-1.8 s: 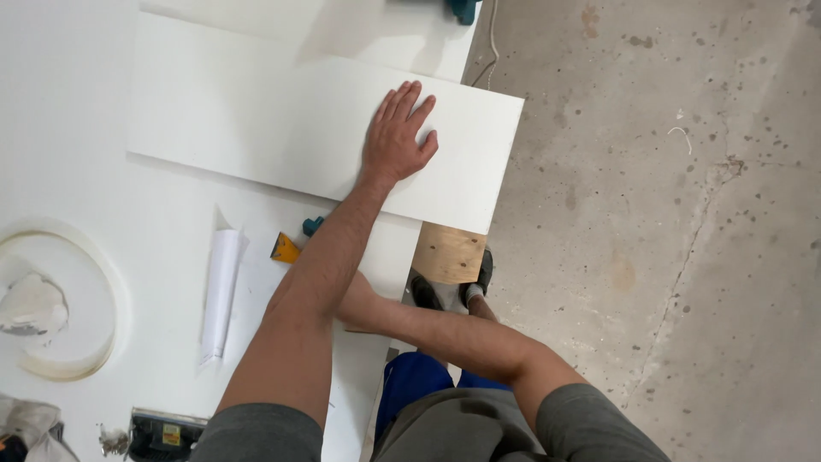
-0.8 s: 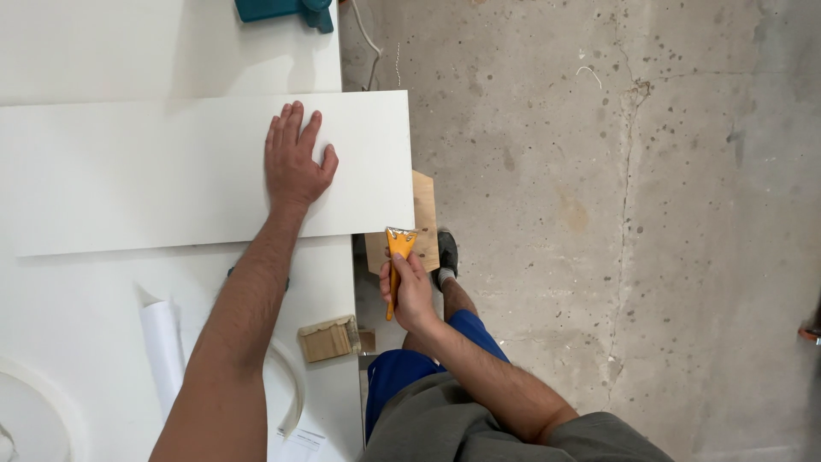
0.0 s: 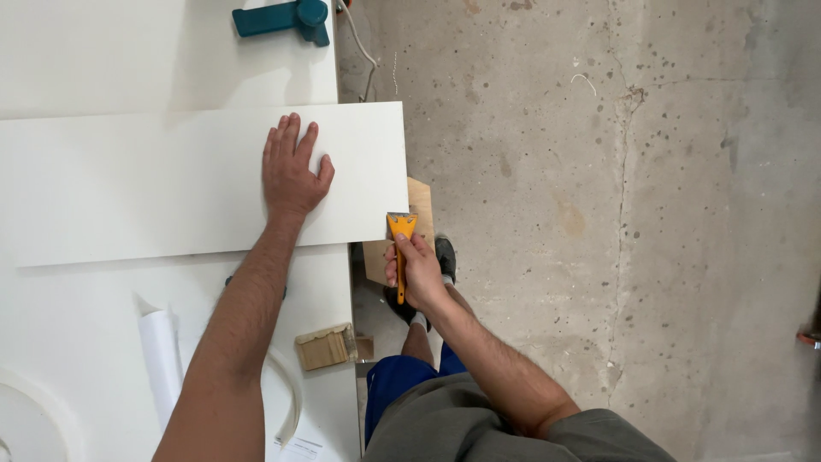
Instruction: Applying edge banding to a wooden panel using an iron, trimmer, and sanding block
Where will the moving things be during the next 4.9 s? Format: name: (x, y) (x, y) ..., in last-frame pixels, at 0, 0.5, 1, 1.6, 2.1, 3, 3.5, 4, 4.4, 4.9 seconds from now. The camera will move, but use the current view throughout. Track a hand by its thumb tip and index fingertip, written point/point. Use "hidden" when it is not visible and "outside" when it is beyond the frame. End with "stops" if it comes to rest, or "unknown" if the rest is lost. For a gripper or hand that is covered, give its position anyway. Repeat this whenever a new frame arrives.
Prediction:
yellow scraper: (402, 241) (403, 176) (403, 137) (368, 224) (306, 299) stops
wooden sanding block: (325, 349) (325, 349) (325, 349) (325, 349) (325, 349) (409, 221) (406, 200) (406, 199) (395, 140) (392, 161)
right hand: (400, 235)/(392, 237) (399, 168)/(394, 175) (400, 127)/(393, 133) (378, 234)/(375, 210) (314, 304)/(308, 290) (406, 238)/(411, 214) (405, 212)/(404, 189) (405, 207)/(400, 188) (396, 156)/(391, 136) (396, 175)/(388, 159)

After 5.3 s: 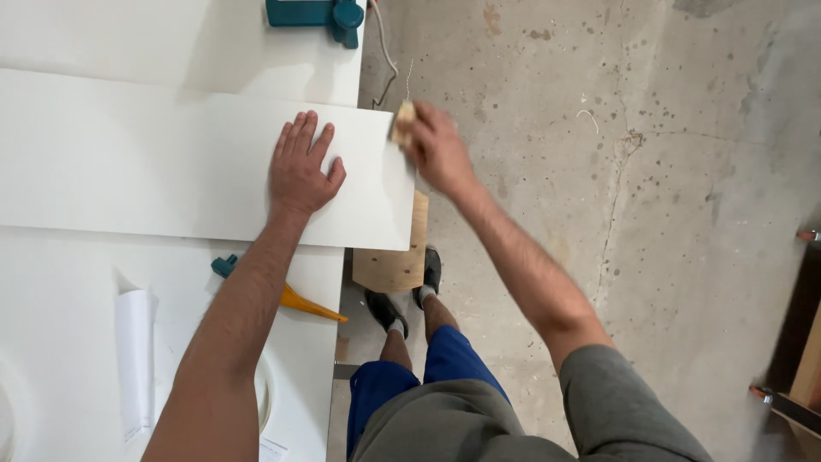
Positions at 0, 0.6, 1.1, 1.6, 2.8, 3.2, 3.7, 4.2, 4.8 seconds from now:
white laminated panel: (203, 166) (203, 166) (203, 166) (203, 166) (203, 166) (203, 166) (203, 166) (203, 166) (221, 180)
wooden sanding block: (404, 123) (393, 231) (423, 194) (411, 158) (292, 316) stops
left hand: (334, 157)/(332, 127) (335, 156)/(330, 124) (333, 159)/(329, 129) (334, 159)/(329, 128) (332, 158)/(329, 127) (332, 163)/(330, 133) (330, 164)/(328, 135) (333, 160)/(329, 131) (339, 266)/(336, 262)
right hand: (406, 153)/(401, 131) (393, 236)/(386, 224) (417, 211)/(423, 186) (409, 180)/(413, 154) (314, 307)/(308, 293) (425, 154)/(396, 155) (399, 154)/(393, 155) (404, 282)/(411, 284) (343, 134)/(370, 124)

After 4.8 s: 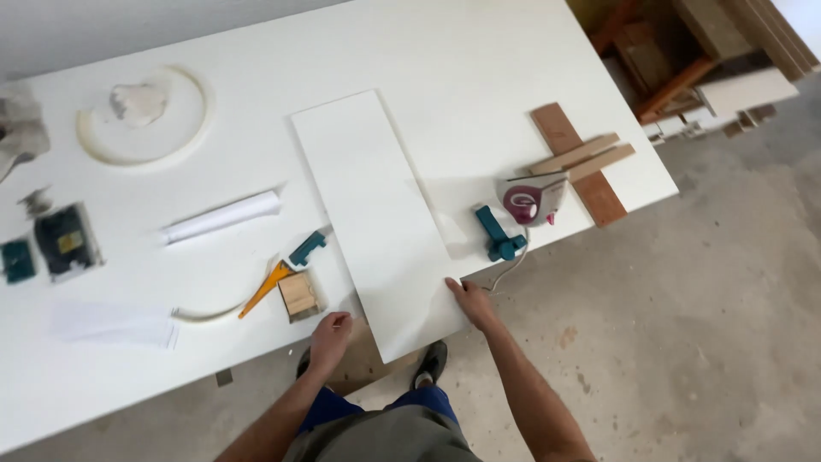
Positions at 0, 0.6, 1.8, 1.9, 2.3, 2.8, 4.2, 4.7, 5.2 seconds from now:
white laminated panel: (376, 218) (377, 228) (311, 378) (315, 377) (333, 356) (348, 352) (339, 335) (333, 338) (328, 332)
left hand: (352, 315)/(351, 312) (359, 283)/(350, 301) (257, 404)/(239, 379) (270, 409)/(249, 391) (294, 384)/(273, 377) (306, 380)/(291, 370) (302, 356)/(286, 346) (304, 358)/(290, 346) (286, 360)/(271, 349)
right hand: (442, 276)/(455, 288) (435, 294)/(448, 298) (346, 376)/(352, 355) (352, 375)/(356, 353) (371, 348)/(398, 356) (392, 352)/(403, 346) (376, 329)/(383, 312) (373, 328)/(381, 313) (363, 327)/(376, 313)

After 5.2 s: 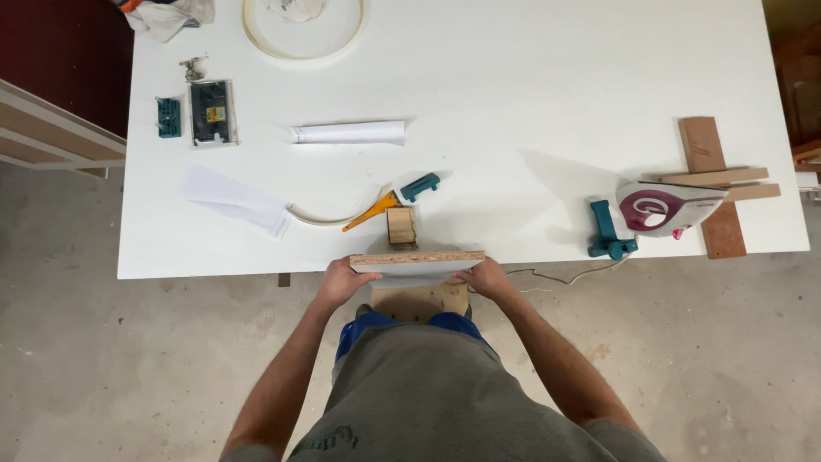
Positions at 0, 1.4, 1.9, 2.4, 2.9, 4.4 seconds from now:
curled printed paper sheet: (348, 132) (348, 132) (348, 132) (348, 132) (348, 132) (380, 254)
left hand: (384, 279)/(369, 265) (373, 223)/(373, 223) (358, 256)/(363, 249) (351, 259)/(351, 255) (350, 262)/(349, 256) (365, 252)/(371, 256)
right hand: (452, 274)/(465, 266) (478, 228)/(485, 210) (474, 252)/(471, 246) (475, 255)/(471, 249) (473, 254)/(469, 250) (464, 254)/(462, 247)

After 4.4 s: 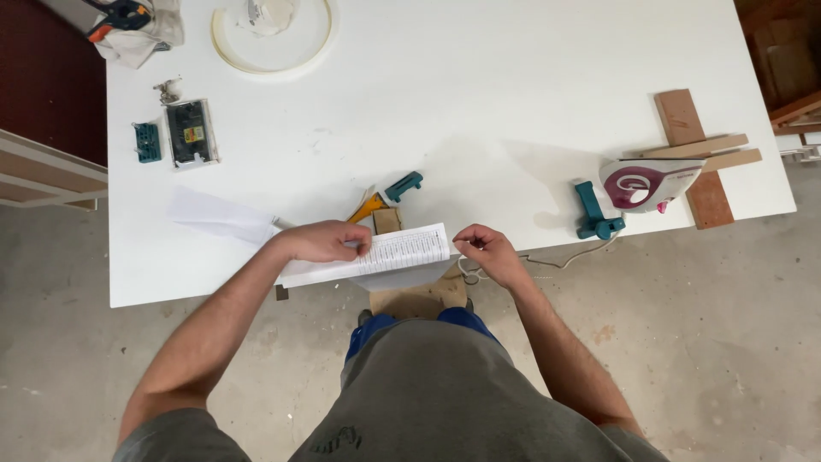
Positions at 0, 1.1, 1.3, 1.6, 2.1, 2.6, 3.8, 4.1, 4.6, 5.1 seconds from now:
curled printed paper sheet: (369, 254) (406, 255) (412, 255) (402, 256) (400, 258) (418, 253) (411, 252) (408, 252) (403, 253) (398, 253)
white and purple clothes iron: (645, 185) (645, 185) (645, 185) (645, 185) (645, 185) (645, 185) (676, 196) (511, 248) (483, 244) (460, 245)
left hand: (356, 254)/(362, 257) (409, 260)/(407, 262) (414, 262)/(411, 261) (366, 269)/(370, 267) (353, 271)/(354, 269) (400, 264)/(397, 264) (398, 259)/(399, 260) (400, 260)/(396, 261) (400, 259)/(397, 261) (395, 263)/(389, 255)
right hand: (454, 246)/(452, 240) (479, 234)/(473, 234) (456, 255)/(457, 247) (460, 253)/(462, 251) (459, 255)/(460, 253) (460, 253)/(460, 247) (699, 206)/(718, 206) (505, 237)/(527, 225) (471, 239)/(495, 229) (447, 238)/(470, 232)

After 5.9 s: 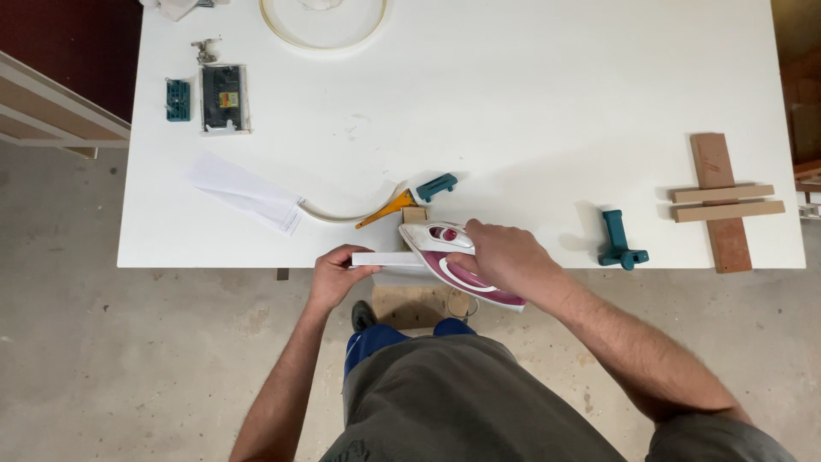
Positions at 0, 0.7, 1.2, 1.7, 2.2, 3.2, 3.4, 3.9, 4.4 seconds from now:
white laminated panel: (408, 273) (380, 281) (378, 281) (418, 276) (421, 275) (395, 279) (385, 281) (372, 284) (403, 277)
curled printed paper sheet: (413, 259) (365, 258) (362, 260) (430, 262) (432, 261) (380, 259) (363, 258) (472, 258) (399, 259)
white and purple clothes iron: (459, 262) (401, 263) (400, 266) (488, 261) (533, 265) (427, 264) (407, 263) (379, 262) (447, 265)
right hand: (452, 256)/(475, 250) (384, 257)/(409, 244) (388, 260)/(408, 244) (484, 254)/(505, 247) (537, 257)/(555, 252) (417, 257)/(437, 245) (391, 257)/(414, 240) (365, 258)/(381, 239) (436, 259)/(457, 247)

